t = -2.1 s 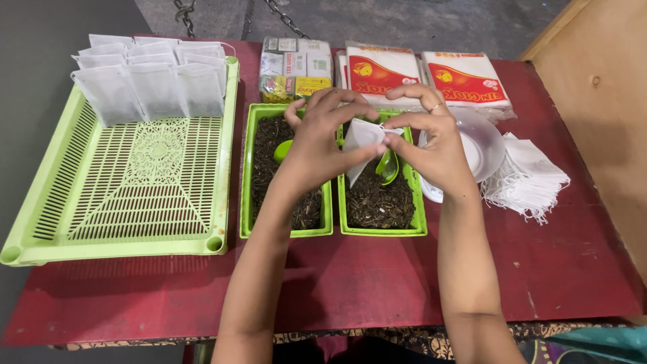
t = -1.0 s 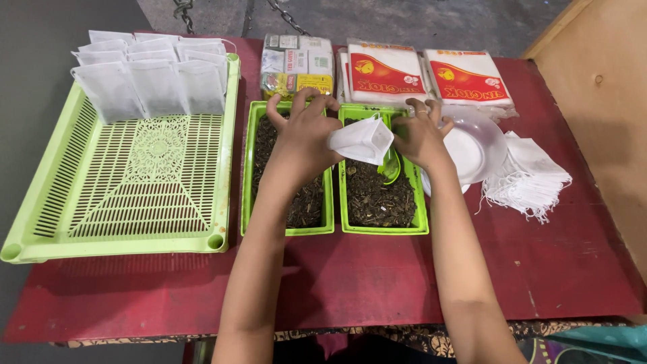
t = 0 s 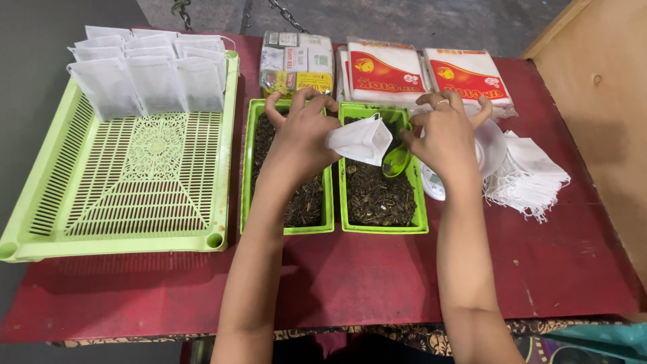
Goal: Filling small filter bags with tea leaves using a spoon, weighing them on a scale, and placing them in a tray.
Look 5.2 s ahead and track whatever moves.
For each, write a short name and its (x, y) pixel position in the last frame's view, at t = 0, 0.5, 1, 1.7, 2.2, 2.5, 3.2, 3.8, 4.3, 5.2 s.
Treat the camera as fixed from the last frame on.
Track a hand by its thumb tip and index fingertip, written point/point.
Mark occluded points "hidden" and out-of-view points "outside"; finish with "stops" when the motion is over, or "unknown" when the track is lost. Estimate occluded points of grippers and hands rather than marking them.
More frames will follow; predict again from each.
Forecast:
white filter bag: (361, 141) (362, 142) (360, 143) (352, 144) (356, 147) (358, 144) (336, 122) (354, 117) (365, 127) (365, 113)
green plastic spoon: (400, 156) (394, 156) (397, 145) (411, 134) (422, 124) (410, 119) (410, 120) (391, 160) stops
left hand: (333, 151)/(336, 135) (331, 152)/(338, 135) (331, 152)/(337, 137) (324, 155)/(327, 140) (334, 167)/(328, 159) (353, 169)/(329, 167) (327, 144)/(315, 137) (339, 140)/(333, 129) (364, 164)/(342, 131) (364, 150)/(351, 132)
right hand: (401, 134)/(414, 139) (399, 135)/(411, 146) (403, 129)/(415, 137) (433, 115)/(438, 118) (447, 101)/(455, 120) (432, 117)/(429, 110) (430, 103)/(440, 116) (391, 132)/(398, 113) (389, 119)/(392, 114) (374, 151)/(373, 135)

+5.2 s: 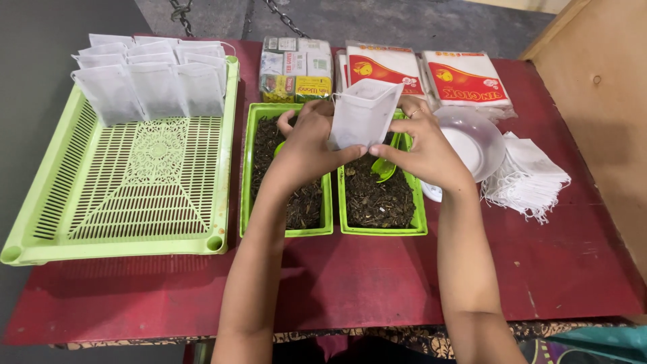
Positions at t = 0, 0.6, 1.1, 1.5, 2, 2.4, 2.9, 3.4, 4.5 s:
white filter bag: (363, 115) (386, 97) (383, 111) (383, 113) (376, 99) (367, 108) (380, 120) (377, 118) (368, 148)
left hand: (361, 152)/(349, 134) (359, 136)/(354, 124) (360, 144)/(355, 127) (374, 152)/(366, 133) (361, 138)/(356, 128) (366, 143)/(357, 131) (369, 139)/(359, 135) (371, 150)/(362, 139) (363, 133)/(363, 125)
right hand: (372, 153)/(371, 137) (374, 136)/(370, 118) (382, 139)/(377, 119) (378, 128)/(377, 129) (375, 134)/(373, 122) (376, 138)/(371, 121) (374, 128)/(376, 132) (375, 136)/(378, 135) (408, 113)/(372, 117)

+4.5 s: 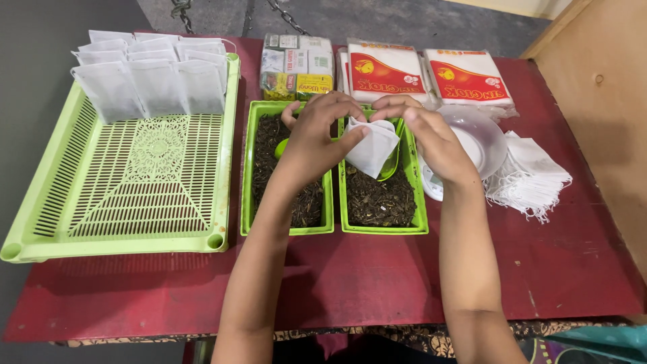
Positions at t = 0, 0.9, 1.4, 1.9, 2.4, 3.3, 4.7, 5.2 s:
left hand: (365, 131)/(365, 123) (373, 143)/(369, 123) (353, 121)/(354, 120) (365, 140)/(367, 122) (368, 139)/(365, 131) (359, 169)/(352, 143) (338, 165)/(334, 139) (339, 166)/(334, 138)
right hand: (410, 110)/(375, 114) (377, 134)/(377, 125) (390, 125)/(390, 119) (373, 134)/(377, 128) (372, 137)/(377, 131) (402, 127)/(400, 118) (401, 129)/(402, 127) (394, 137)/(403, 140)

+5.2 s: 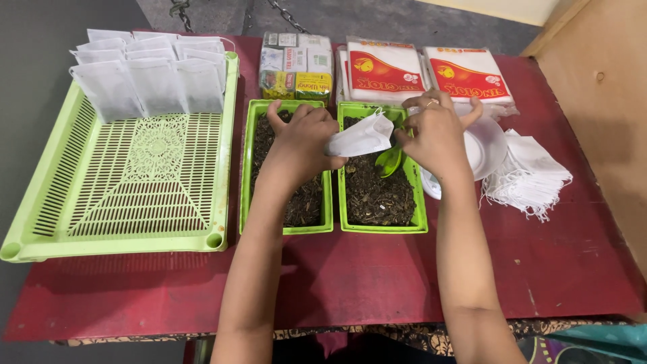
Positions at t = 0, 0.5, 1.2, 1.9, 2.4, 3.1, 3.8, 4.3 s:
white filter bag: (362, 136) (362, 137) (348, 137) (358, 146) (354, 137) (355, 128) (363, 126) (370, 120)
green plastic spoon: (394, 156) (391, 151) (409, 132) (410, 114) (423, 94) (397, 151) (391, 157) (391, 157)
left hand: (339, 164)/(334, 136) (339, 164)/(333, 140) (328, 164)/(320, 140) (349, 175)/(330, 164) (352, 171)/(329, 153) (348, 157)/(334, 137) (367, 162)/(345, 120) (369, 148)/(359, 134)
right hand: (394, 135)/(403, 138) (398, 129)/(403, 134) (436, 105)/(439, 106) (444, 97)/(438, 100) (473, 96)/(468, 89) (413, 130)/(419, 128) (382, 125)/(388, 126) (379, 129)/(388, 125)

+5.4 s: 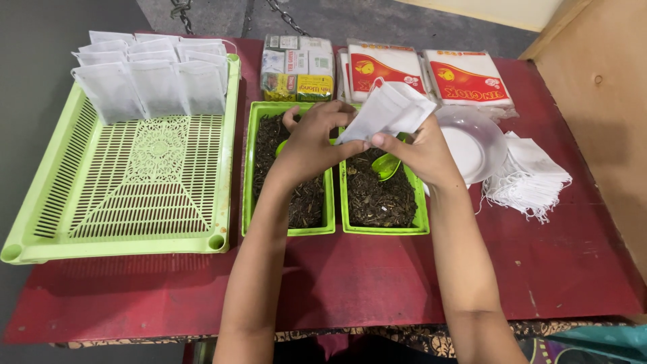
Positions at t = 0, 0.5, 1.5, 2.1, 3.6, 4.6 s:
white filter bag: (388, 113) (388, 112) (372, 112) (366, 110) (459, 90) (471, 113)
left hand: (366, 146)/(363, 126) (366, 137)/(361, 125) (376, 138)/(362, 126) (342, 108)/(343, 117) (436, 82)/(435, 89) (454, 109)/(456, 104)
right hand: (373, 137)/(374, 107) (375, 129)/(377, 118) (374, 129)/(376, 117) (390, 113)/(386, 112) (482, 93)/(485, 91) (489, 122)/(491, 119)

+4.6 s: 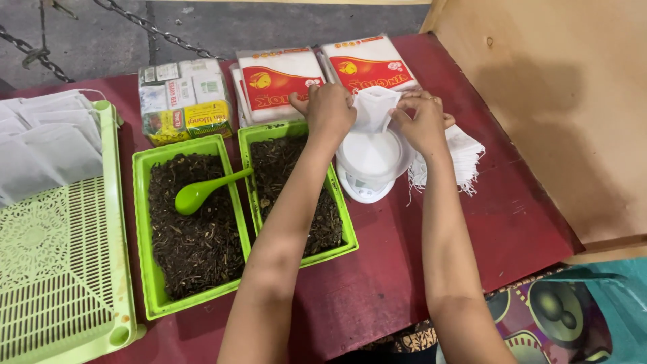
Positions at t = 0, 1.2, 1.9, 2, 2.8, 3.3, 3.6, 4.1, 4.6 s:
white filter bag: (373, 109) (366, 105) (368, 104) (368, 105) (362, 93) (230, 78) (113, 112) outside outside
left hand: (352, 111)/(353, 106) (344, 105)/(337, 98) (354, 101)/(354, 98) (352, 99)/(351, 99) (339, 94)/(335, 89) (202, 86)/(206, 87) (90, 112)/(90, 116) outside outside
right hand: (395, 112)/(396, 109) (409, 109)/(408, 102) (391, 109)/(388, 99) (390, 111)/(388, 102) (383, 96)/(389, 93) (258, 78)/(261, 74) (143, 106)/(143, 104) (6, 174)/(11, 171) outside

